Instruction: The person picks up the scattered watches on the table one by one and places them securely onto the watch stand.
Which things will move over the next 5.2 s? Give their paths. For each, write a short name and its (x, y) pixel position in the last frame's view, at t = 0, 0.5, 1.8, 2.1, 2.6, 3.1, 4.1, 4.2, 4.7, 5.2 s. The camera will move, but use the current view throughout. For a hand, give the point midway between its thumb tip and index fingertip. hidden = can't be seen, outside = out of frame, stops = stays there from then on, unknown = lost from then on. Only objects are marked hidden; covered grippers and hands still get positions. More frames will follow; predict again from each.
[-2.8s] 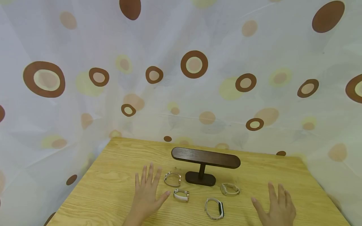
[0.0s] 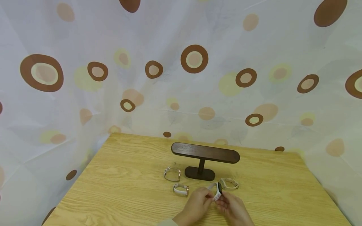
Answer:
fitness band with black screen and pale strap: (217, 191) (217, 186) (219, 184) (226, 181) (236, 176) (242, 165) (238, 158) (238, 158) (235, 157) (232, 157)
left hand: (217, 196) (218, 194) (212, 188) (200, 172) (183, 155) (180, 148) stops
right hand: (222, 189) (222, 186) (220, 188) (228, 185) (236, 180) (242, 169) (240, 162) (239, 162) stops

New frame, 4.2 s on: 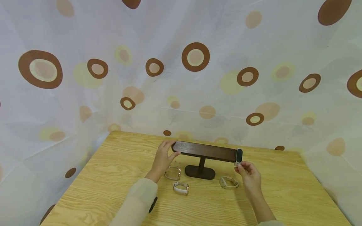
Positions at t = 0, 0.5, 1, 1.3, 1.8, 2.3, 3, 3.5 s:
fitness band with black screen and pale strap: (239, 157) (236, 156) (234, 156) (232, 157) (232, 157) (232, 157) (229, 156) (223, 155)
right hand: (240, 162) (238, 161) (237, 162) (235, 162) (237, 157) (234, 155) (231, 153) (226, 152)

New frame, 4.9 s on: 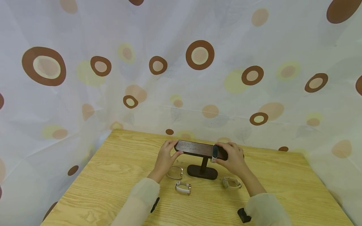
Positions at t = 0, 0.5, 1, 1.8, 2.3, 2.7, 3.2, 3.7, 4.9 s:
round-faced watch with white strap: (183, 188) (183, 188) (183, 188) (183, 188) (183, 188) (183, 188) (189, 187) (190, 187) (196, 179)
left hand: (185, 145) (185, 145) (186, 145) (182, 151) (187, 165) (193, 181) (194, 188) (194, 189) (199, 184)
right hand: (217, 151) (221, 150) (226, 156) (219, 170) (210, 174) (203, 176) (196, 180) (194, 181) (202, 173)

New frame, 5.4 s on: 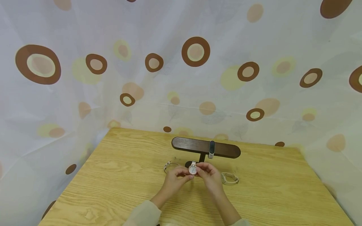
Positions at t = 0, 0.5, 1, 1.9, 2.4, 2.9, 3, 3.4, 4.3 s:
round-faced watch with white strap: (193, 169) (193, 166) (185, 161) (174, 154) (170, 151) (169, 142) (170, 142) (171, 141) (174, 141)
left hand: (197, 173) (196, 170) (190, 166) (179, 157) (175, 155) (173, 145) (174, 146) (176, 145) (177, 145)
right hand: (200, 165) (201, 162) (210, 160) (230, 157) (233, 152) stops

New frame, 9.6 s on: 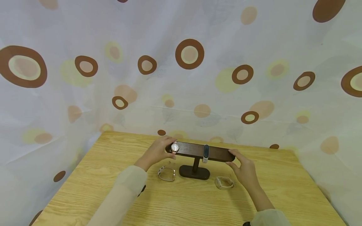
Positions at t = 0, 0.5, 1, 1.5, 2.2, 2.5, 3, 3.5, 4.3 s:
round-faced watch with white strap: (175, 148) (175, 148) (178, 149) (181, 149) (188, 149) (190, 150) stops
left hand: (181, 147) (182, 147) (186, 148) (187, 149) (194, 150) (197, 150) (198, 150) (199, 150) (187, 153)

